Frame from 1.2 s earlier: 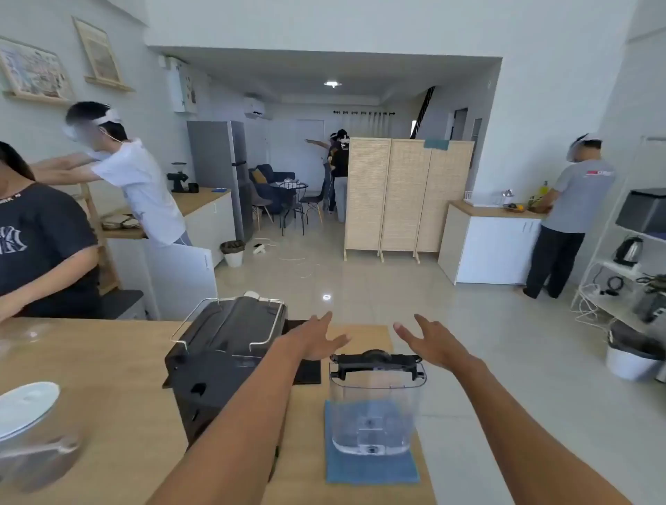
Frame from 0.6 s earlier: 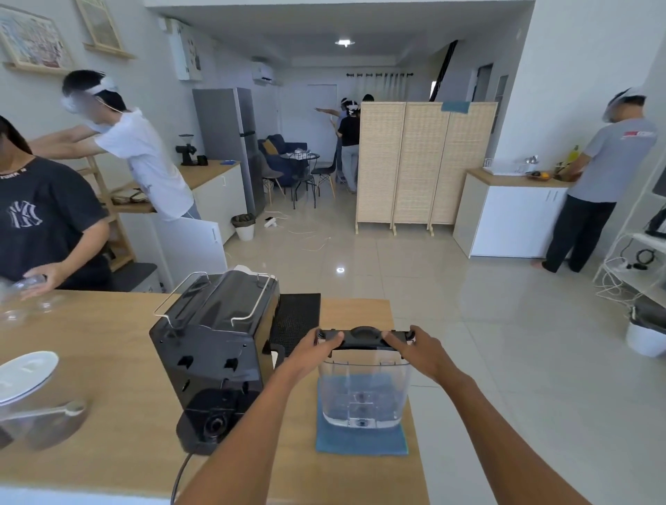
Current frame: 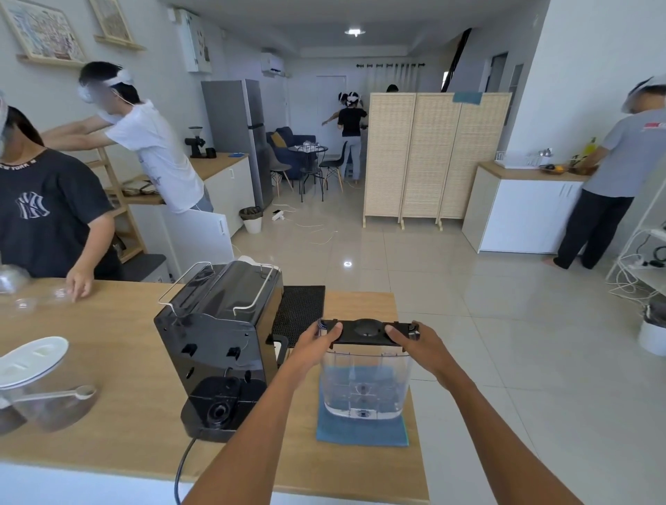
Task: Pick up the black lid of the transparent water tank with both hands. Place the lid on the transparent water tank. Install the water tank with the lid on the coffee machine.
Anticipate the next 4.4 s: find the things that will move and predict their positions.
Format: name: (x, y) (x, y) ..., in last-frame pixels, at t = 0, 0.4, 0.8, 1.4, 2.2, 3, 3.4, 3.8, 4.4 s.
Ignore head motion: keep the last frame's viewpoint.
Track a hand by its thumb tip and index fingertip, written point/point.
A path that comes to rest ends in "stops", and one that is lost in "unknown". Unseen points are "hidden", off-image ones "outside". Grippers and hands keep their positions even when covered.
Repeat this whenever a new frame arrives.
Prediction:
transparent water tank: (364, 379) (364, 379) (364, 379) (364, 379) (364, 379) (368, 380) (366, 382) (342, 388) (247, 397)
black water tank lid: (367, 332) (367, 326) (369, 326) (369, 324) (369, 333) (371, 338) (368, 342) (342, 343) (235, 347)
left hand: (343, 323)/(337, 323) (346, 329)/(336, 311) (359, 323)/(330, 299) (342, 305)/(329, 295) (344, 336)/(317, 309) (358, 369)/(328, 318) (346, 374)/(329, 325) (317, 378)/(302, 322) (211, 387)/(190, 327)
right hand: (388, 326)/(397, 328) (387, 327)/(400, 306) (391, 320)/(414, 297) (402, 310)/(409, 301) (399, 341)/(415, 313) (386, 369)/(412, 320) (384, 379)/(405, 323) (362, 386)/(379, 328) (256, 395)/(285, 328)

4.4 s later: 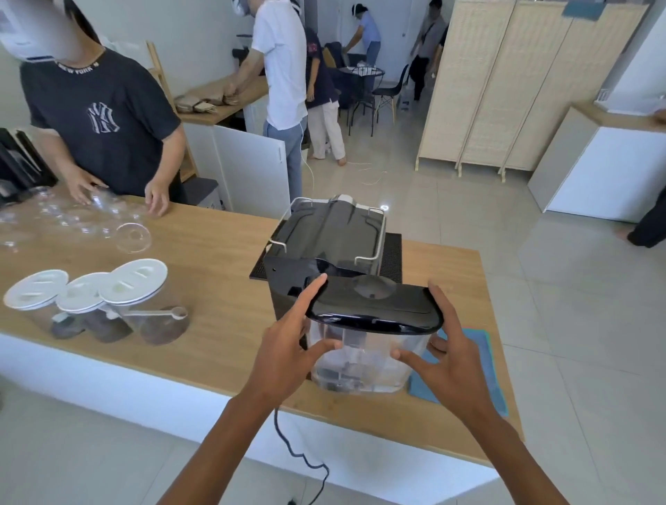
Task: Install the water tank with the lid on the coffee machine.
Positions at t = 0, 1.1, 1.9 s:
transparent water tank: (365, 350) (306, 316) (304, 329)
black water tank lid: (375, 303) (315, 269) (314, 284)
left hand: (341, 339)/(319, 273) (284, 297)/(269, 249) (284, 311)/(266, 264)
right hand: (392, 356)/(424, 287) (324, 308)/(375, 261) (322, 321)/(372, 279)

